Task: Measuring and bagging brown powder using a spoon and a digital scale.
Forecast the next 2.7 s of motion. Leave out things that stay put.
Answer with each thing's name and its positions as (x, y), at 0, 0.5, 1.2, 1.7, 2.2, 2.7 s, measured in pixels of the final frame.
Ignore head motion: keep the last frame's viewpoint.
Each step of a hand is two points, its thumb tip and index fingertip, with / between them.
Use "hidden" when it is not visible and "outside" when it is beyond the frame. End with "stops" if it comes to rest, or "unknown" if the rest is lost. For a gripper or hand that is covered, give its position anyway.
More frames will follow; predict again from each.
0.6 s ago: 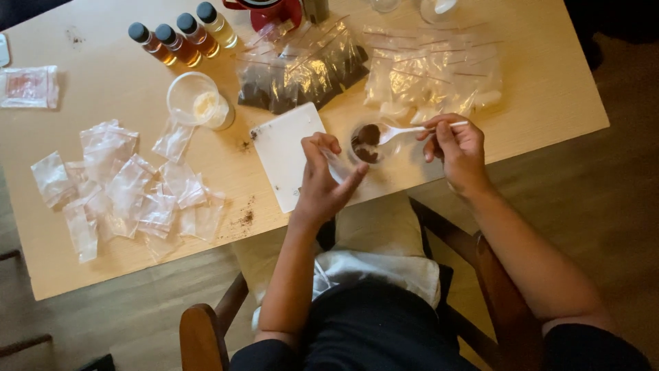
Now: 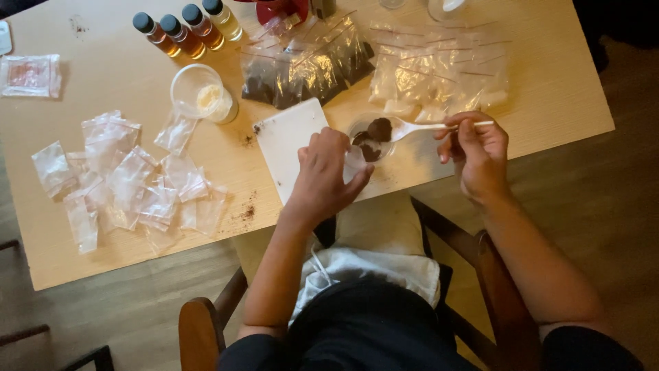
white plastic spoon: (424, 127) (418, 143) (410, 143) (373, 150) (412, 115) (401, 149)
small clear zip bag: (353, 165) (362, 169) (366, 167) (361, 161) (329, 160) hidden
left hand: (369, 168)/(349, 152) (371, 178)/(359, 154) (378, 176)/(366, 150) (376, 162)/(358, 143) (349, 165)/(331, 144) (391, 166)/(365, 111)
right hand: (468, 117)/(450, 122) (467, 132)/(447, 137) (447, 128)/(431, 136) (372, 148)/(370, 154) (443, 95)/(424, 116) (405, 154)/(395, 150)

